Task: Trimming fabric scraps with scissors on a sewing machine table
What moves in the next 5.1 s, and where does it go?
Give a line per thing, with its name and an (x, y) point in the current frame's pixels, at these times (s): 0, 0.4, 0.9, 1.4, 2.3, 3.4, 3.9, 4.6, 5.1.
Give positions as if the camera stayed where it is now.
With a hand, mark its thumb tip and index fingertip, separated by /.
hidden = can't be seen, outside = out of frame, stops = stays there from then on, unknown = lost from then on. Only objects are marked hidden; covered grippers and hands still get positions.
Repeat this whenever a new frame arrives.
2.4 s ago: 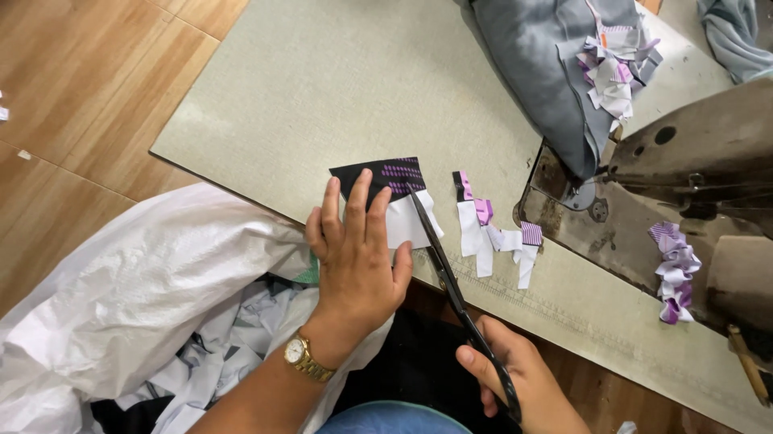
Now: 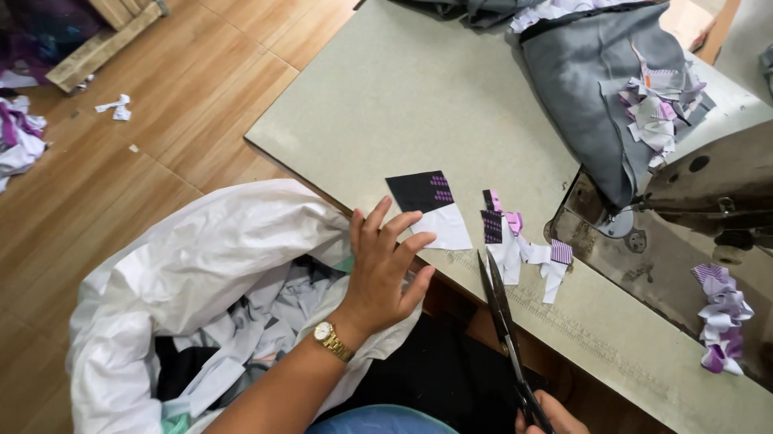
black tailor's scissors: (507, 338) (489, 318) (490, 314) (487, 302) (506, 297) (480, 325) (481, 326) (471, 307) (464, 284)
left hand: (430, 268)/(432, 242) (422, 263)/(432, 245) (413, 258)/(432, 246) (410, 261)/(432, 247) (413, 272)/(427, 242) (408, 270)/(433, 244) stops
right hand: (522, 420)/(518, 426) (504, 393)/(504, 398) (501, 381)/(507, 394) (491, 355)/(506, 375) (503, 341)/(526, 363) (482, 384)/(488, 390) (479, 381)/(491, 393) (469, 354)/(495, 373) (460, 327)/(482, 345)

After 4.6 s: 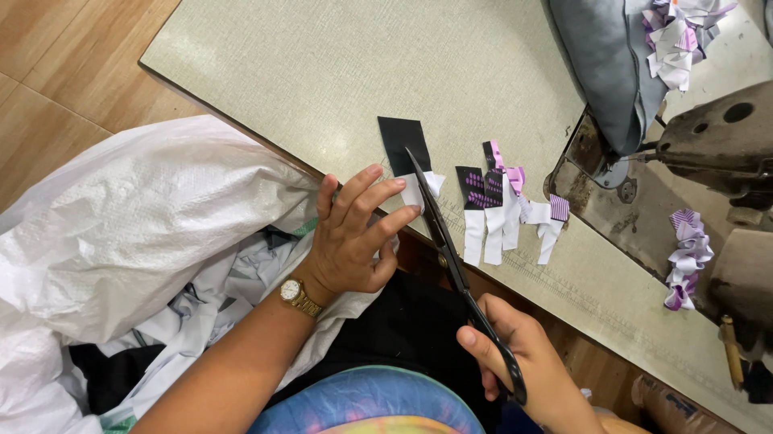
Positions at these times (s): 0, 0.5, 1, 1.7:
black tailor's scissors: (459, 275) (453, 251) (445, 238) (474, 276)
black and white fabric piece: (409, 163) (407, 164) (407, 159) (468, 173)
left hand: (386, 236)/(416, 212) (385, 236)/(416, 212) (387, 241)/(415, 212) (382, 262)/(388, 204)
right hand: (459, 329)/(485, 344) (450, 303)/(472, 318) (443, 288)/(479, 307) (466, 323)/(477, 338)

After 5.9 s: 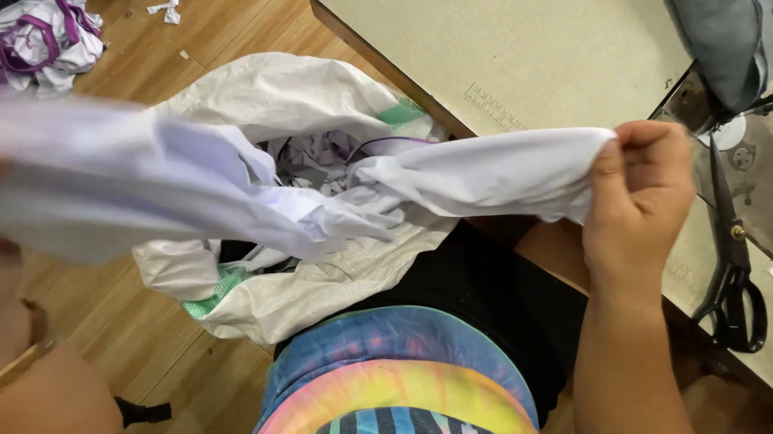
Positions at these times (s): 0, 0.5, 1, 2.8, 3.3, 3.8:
long white fabric scrap with purple trim: (495, 175) (550, 243) (424, 223) (384, 240) (307, 172) (328, 275)
pale lavender-white fabric scrap: (169, 187) (291, 278) (288, 291) hidden hidden hidden
left hand: outside/(4, 146) (290, 241)/(296, 221) (296, 164)/(337, 146) (365, 224)/(378, 254) unknown
right hand: (607, 138)/(618, 139) (729, 242)/(703, 240) (548, 348)/(551, 346) (415, 250)/(430, 187) (363, 278)/(359, 265) (427, 326)/(374, 193)

